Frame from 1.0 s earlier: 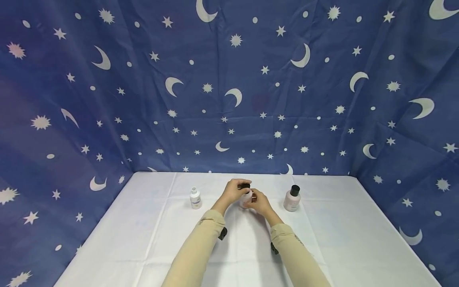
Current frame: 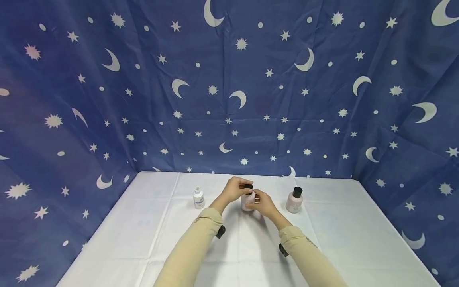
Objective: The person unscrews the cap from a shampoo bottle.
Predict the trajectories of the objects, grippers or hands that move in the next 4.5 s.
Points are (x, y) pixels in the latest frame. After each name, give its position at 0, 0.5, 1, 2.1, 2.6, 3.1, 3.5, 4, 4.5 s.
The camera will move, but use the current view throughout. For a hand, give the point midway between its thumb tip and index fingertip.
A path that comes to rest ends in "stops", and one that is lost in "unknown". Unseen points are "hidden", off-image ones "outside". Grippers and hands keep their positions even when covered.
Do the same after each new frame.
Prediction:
pale pink shampoo bottle: (247, 202) (248, 202) (249, 205) (246, 252) (247, 238) (247, 215) (247, 208) (249, 212) (246, 224)
black bottle cap: (248, 187) (248, 189) (248, 189) (249, 228) (247, 214) (247, 194) (242, 189) (244, 193) (243, 204)
left hand: (252, 186) (252, 187) (251, 188) (252, 227) (248, 212) (252, 193) (247, 187) (244, 185) (244, 197)
right hand: (246, 198) (247, 200) (248, 200) (245, 240) (247, 229) unknown

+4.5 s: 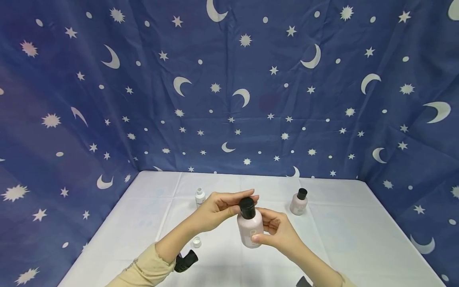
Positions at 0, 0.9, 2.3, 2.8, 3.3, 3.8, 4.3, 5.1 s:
pale pink shampoo bottle: (250, 229) (252, 225) (251, 231) (250, 222) (251, 222) (250, 224) (249, 223) (248, 214)
black bottle cap: (247, 208) (250, 203) (249, 210) (244, 200) (246, 198) (247, 201) (247, 200) (243, 192)
left hand: (248, 201) (248, 207) (249, 211) (248, 202) (250, 195) (249, 191) (248, 197) (247, 186)
right hand: (248, 222) (250, 216) (249, 223) (247, 215) (247, 215) (247, 216) (246, 215) (246, 208)

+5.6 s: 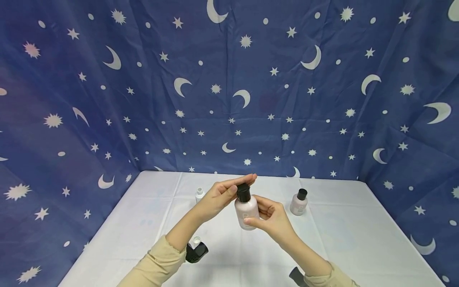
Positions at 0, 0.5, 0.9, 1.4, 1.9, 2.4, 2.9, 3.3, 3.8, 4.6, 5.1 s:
left hand: (245, 182) (246, 188) (246, 191) (248, 185) (240, 178) (244, 186) (247, 190) (250, 185) (243, 184) (247, 196) (251, 189)

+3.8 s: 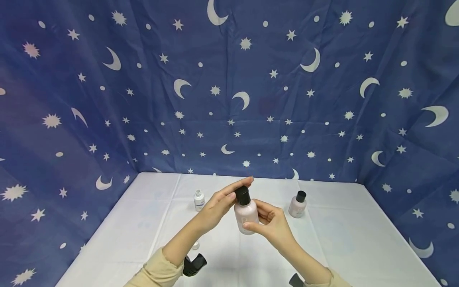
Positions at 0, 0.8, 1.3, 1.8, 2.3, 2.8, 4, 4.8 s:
black bottle cap: (242, 195) (241, 196) (242, 192) (240, 194) (241, 197) (241, 194) (235, 191) (233, 197)
left hand: (243, 185) (246, 198) (250, 191) (241, 183) (243, 190) (241, 191) (235, 190) (234, 195)

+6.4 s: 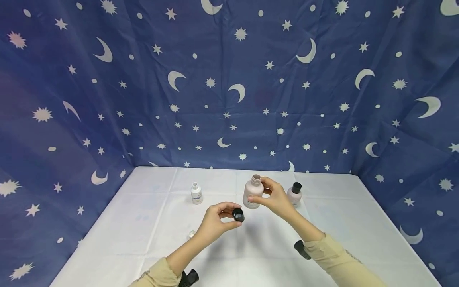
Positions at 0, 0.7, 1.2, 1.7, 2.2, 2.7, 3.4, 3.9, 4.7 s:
black bottle cap: (238, 214) (250, 222) (252, 228) (252, 233) stops
left hand: (241, 215) (252, 223) (254, 230) (253, 236) (251, 238) stops

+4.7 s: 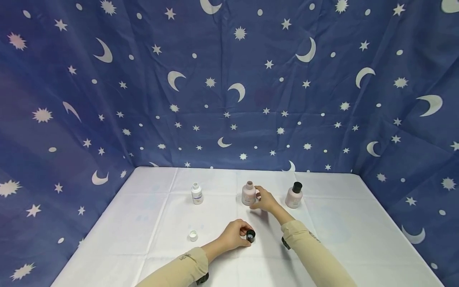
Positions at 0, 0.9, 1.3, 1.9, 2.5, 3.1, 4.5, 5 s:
left hand: (251, 239) (252, 229) (256, 221) (267, 209) (280, 194) (287, 178) (295, 189) (294, 191)
right hand: (252, 197) (265, 207) (275, 212) (287, 214) (301, 211) (304, 203) (294, 198) (294, 200)

